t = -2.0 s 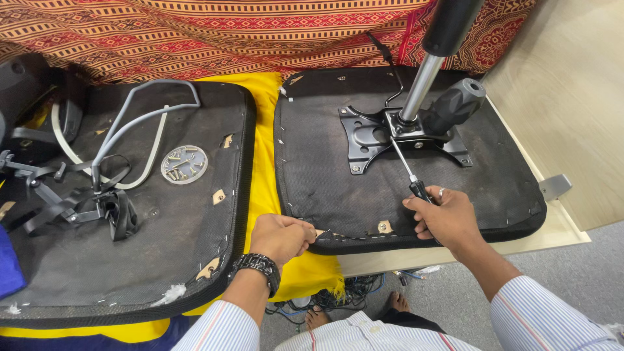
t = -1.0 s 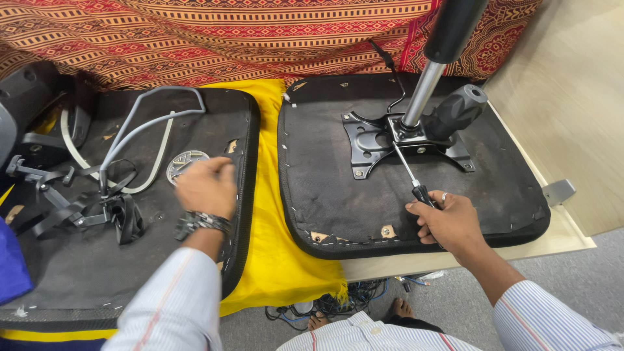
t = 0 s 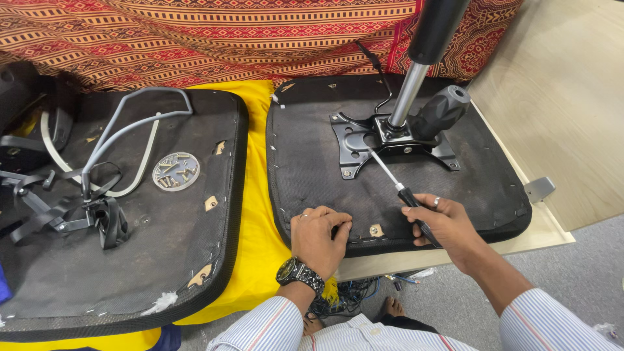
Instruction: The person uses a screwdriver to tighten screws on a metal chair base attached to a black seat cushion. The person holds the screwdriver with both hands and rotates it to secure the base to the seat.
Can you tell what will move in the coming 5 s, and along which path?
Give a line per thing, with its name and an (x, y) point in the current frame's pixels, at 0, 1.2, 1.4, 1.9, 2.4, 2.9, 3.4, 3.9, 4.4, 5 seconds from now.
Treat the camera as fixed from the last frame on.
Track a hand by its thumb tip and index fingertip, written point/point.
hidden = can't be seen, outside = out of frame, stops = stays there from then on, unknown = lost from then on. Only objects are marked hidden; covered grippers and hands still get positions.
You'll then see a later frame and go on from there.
black-handled screwdriver: (404, 193) (407, 203) (406, 205) (409, 201) (437, 193) (443, 201) (395, 213) (385, 202) (382, 202) (379, 202)
left hand: (348, 224)/(349, 219) (366, 229)/(357, 223) (366, 234)/(359, 230) (361, 232)/(358, 221) (360, 237)/(359, 226) (365, 240)/(362, 226) (387, 236)/(382, 237) (381, 216)/(371, 236) (378, 216)/(372, 238) (374, 216)/(370, 234)
right hand: (406, 209)/(402, 206) (430, 185)/(446, 181) (417, 194)/(442, 179) (421, 190)/(438, 178) (453, 179)/(469, 181) (456, 187)/(490, 183) (403, 192)/(422, 181) (446, 115)/(496, 94) (432, 104)/(458, 85) (429, 108)/(462, 79)

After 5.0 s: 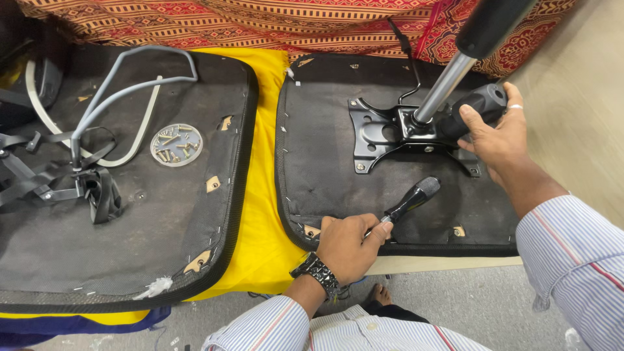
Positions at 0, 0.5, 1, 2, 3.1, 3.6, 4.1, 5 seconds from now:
black-handled screwdriver: (396, 212) (368, 178) (449, 201) (450, 222) (435, 224) (423, 221) (433, 227) (452, 228)
left hand: (389, 226)/(381, 243) (373, 211)/(381, 213) (387, 245)/(382, 222) (375, 262)/(382, 247) (394, 247)/(387, 237) (387, 247)/(387, 238) (383, 249)/(384, 236) (387, 252)/(387, 237)
right hand: (463, 112)/(505, 84) (439, 186)/(433, 178) (456, 192)/(523, 163) (450, 210)/(524, 180) (435, 202)/(474, 171) (422, 211)/(440, 166) (432, 213)/(460, 167) (451, 211)/(472, 170)

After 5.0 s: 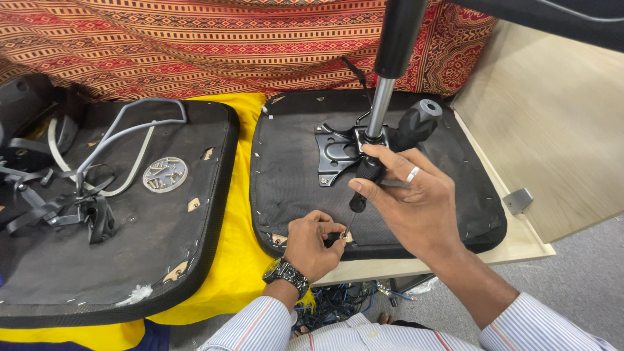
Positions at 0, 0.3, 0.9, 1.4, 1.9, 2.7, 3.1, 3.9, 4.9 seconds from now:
black-handled screwdriver: (360, 198) (353, 199) (346, 196) (351, 198) (356, 194) (348, 195) (360, 194) (364, 198) (358, 192)
right hand: (358, 184)/(366, 148) (354, 189)/(354, 153) (350, 182)/(354, 146) (357, 183)/(364, 146) (350, 187)/(355, 149) (349, 184)/(360, 148) (365, 182)/(371, 150) (361, 187)/(370, 151) (361, 179)/(362, 146)

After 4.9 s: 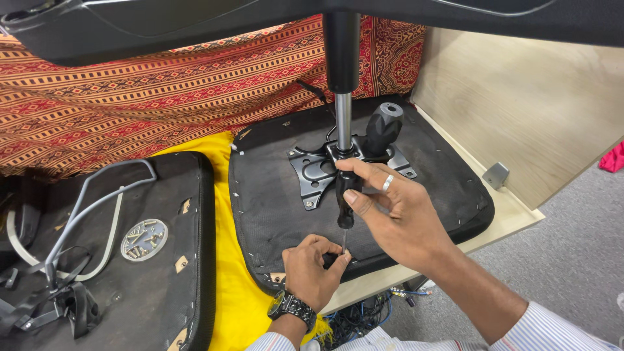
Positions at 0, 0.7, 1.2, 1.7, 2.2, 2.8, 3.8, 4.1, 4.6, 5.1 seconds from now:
right hand: (345, 200)/(338, 167) (342, 205)/(341, 169) (347, 204)/(346, 165) (339, 204)/(340, 168) (343, 201)/(344, 169) (354, 194)/(352, 162) (348, 203)/(348, 167) (348, 200)/(348, 164) (347, 193)/(342, 159) (342, 196)/(339, 164)

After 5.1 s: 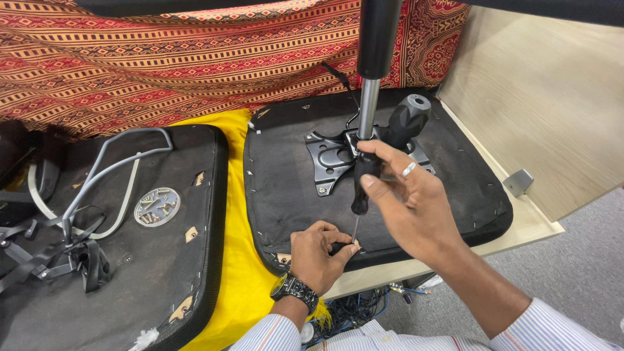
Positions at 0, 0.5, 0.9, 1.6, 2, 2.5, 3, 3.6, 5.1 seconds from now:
left hand: (357, 249)/(353, 240) (344, 249)/(349, 241) (347, 252)/(348, 242) (352, 253)/(351, 243) stops

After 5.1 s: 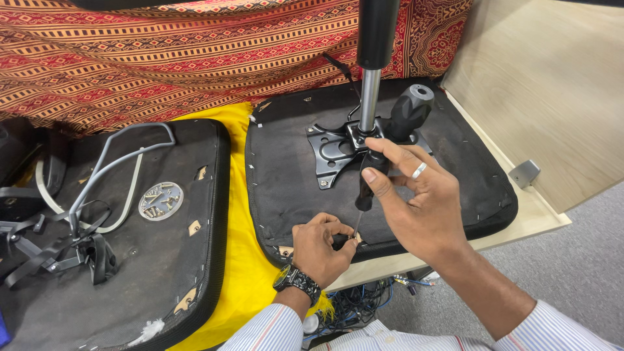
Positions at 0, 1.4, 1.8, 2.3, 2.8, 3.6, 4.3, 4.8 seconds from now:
black-handled screwdriver: (365, 197) (367, 201) (366, 199) (360, 195) (354, 195) stops
right hand: (365, 174)/(367, 142) (367, 180)/(368, 148) (364, 177)/(366, 145) (363, 171)/(361, 138) (356, 169)/(355, 136) (351, 178)/(357, 143) (348, 175)/(345, 142) (353, 181)/(348, 146)

